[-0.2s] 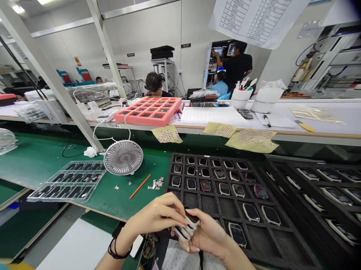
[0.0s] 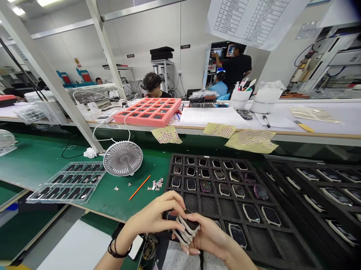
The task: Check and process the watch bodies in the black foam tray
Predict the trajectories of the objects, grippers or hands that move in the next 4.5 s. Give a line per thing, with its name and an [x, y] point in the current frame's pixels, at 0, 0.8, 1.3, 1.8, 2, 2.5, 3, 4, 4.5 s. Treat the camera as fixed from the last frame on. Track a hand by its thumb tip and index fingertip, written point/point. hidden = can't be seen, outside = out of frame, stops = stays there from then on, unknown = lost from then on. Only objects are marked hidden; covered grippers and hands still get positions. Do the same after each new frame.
stack of silver smartwatch bodies: [187, 229] [195, 223] [199, 208] [206, 215] [206, 216] [217, 206] [214, 210] [214, 211] [211, 208]
silver smartwatch body: hidden hidden hidden hidden hidden [187, 203] [184, 201] [180, 200] [176, 199]
left hand: [184, 230]/[187, 221] [194, 235]/[199, 204] [199, 213]/[205, 198] [214, 229]/[212, 204] [213, 228]/[215, 205] [191, 193]/[195, 192] [185, 197]/[190, 191] [181, 196]/[184, 190] [176, 200]/[182, 190]
right hand: [185, 213]/[175, 228] [191, 213]/[182, 203] [201, 208]/[201, 185] [203, 220]/[199, 208] [201, 219]/[199, 209] [209, 208]/[207, 198] [207, 215]/[205, 203] [206, 215]/[205, 203] [204, 213]/[201, 201]

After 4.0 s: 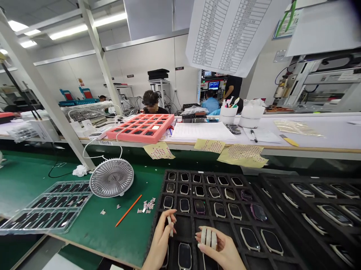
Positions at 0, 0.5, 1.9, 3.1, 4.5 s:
stack of silver smartwatch bodies: [208, 238] [204, 236] [201, 232] [205, 229] [205, 229]
left hand: [172, 221]/[176, 213] [167, 226]/[173, 212] [183, 244]/[189, 214] [195, 242]/[197, 221] [276, 248]/[280, 231]
right hand: [199, 245]/[199, 229] [195, 243]/[194, 226] [192, 239]/[190, 224] [203, 242]/[200, 218] outside

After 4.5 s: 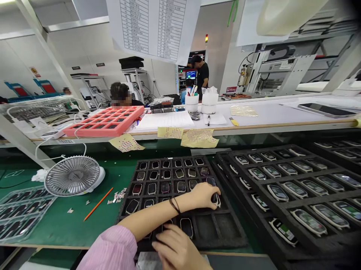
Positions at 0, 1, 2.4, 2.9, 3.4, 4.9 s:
stack of silver smartwatch bodies: hidden [177, 232] [139, 217] [146, 213] [146, 213] [150, 209]
left hand: [215, 208]/[220, 195] [173, 241]/[178, 228] [137, 227]/[138, 190] [115, 204]/[117, 203] [115, 201]/[118, 198] [136, 209]/[140, 206]
right hand: [163, 253]/[148, 248] [196, 228]/[186, 220] [138, 207]/[139, 200] [148, 202]/[142, 201] [147, 201]/[143, 201] [155, 200]/[151, 194]

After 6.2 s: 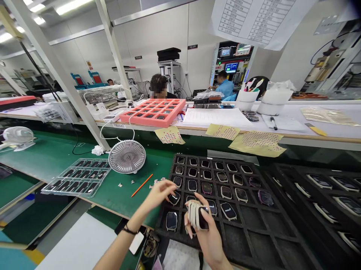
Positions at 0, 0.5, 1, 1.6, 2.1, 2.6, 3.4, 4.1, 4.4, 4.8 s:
stack of silver smartwatch bodies: [197, 215] [203, 213] [202, 206] [202, 206] [202, 207] [200, 205] [193, 205] [190, 218] [185, 228] [181, 228]
left hand: [175, 188]/[176, 189] [164, 177]/[162, 180] [162, 178]/[162, 181] [192, 197]/[194, 197] [194, 196]/[196, 196] [187, 203]/[197, 196] [169, 191]/[173, 190] [183, 219]/[187, 220] [181, 233]/[180, 222] [174, 215]/[171, 206]
right hand: [202, 208]/[198, 194] [208, 204]/[202, 194] [207, 198]/[202, 188] [207, 201]/[204, 189] [204, 203]/[204, 191] [200, 201]/[200, 188] [195, 193]/[183, 190] [188, 202]/[180, 211] [181, 214]/[175, 221] [182, 213]/[171, 216]

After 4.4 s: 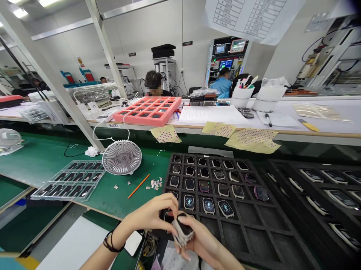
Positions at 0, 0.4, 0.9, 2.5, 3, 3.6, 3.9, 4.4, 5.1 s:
stack of silver smartwatch bodies: [182, 229] [178, 229] [186, 221] [201, 204] [197, 205] [193, 212] [196, 219] [213, 211] [228, 218]
silver smartwatch body: hidden hidden hidden hidden hidden hidden hidden [168, 203] [159, 186]
left hand: [179, 235]/[177, 224] [171, 216]/[168, 207] [157, 188]/[156, 191] [197, 220]/[194, 195] [190, 210]/[201, 195] [192, 216]/[198, 201] [197, 227]/[202, 209] [184, 209]/[176, 200] [156, 193]/[172, 188]
right hand: [179, 215]/[172, 222] [179, 214]/[168, 216] [186, 207]/[174, 206] unknown

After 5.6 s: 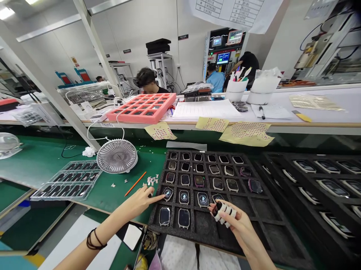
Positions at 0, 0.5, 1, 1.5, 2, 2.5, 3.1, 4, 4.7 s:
stack of silver smartwatch bodies: [225, 214] [227, 216] [234, 219] [237, 221] [242, 222] [250, 223] [254, 225] [267, 218] [270, 212]
silver smartwatch body: hidden hidden hidden hidden [188, 193] hidden hidden [228, 221] [233, 228]
left hand: [145, 196]/[166, 194] [149, 195]/[168, 192] [169, 193]/[184, 189] [170, 194]/[185, 190] [182, 198]/[198, 195] [191, 202]/[207, 201] [209, 197]/[221, 195] [228, 220]/[239, 209] [254, 216]/[263, 200]
right hand: [219, 209]/[216, 200] [222, 212]/[217, 202] [229, 215]/[225, 204] [234, 216]/[227, 204] [237, 218]/[230, 206] [246, 218]/[237, 206] [250, 221]/[242, 208] [259, 215]/[257, 204] [267, 203]/[254, 199]

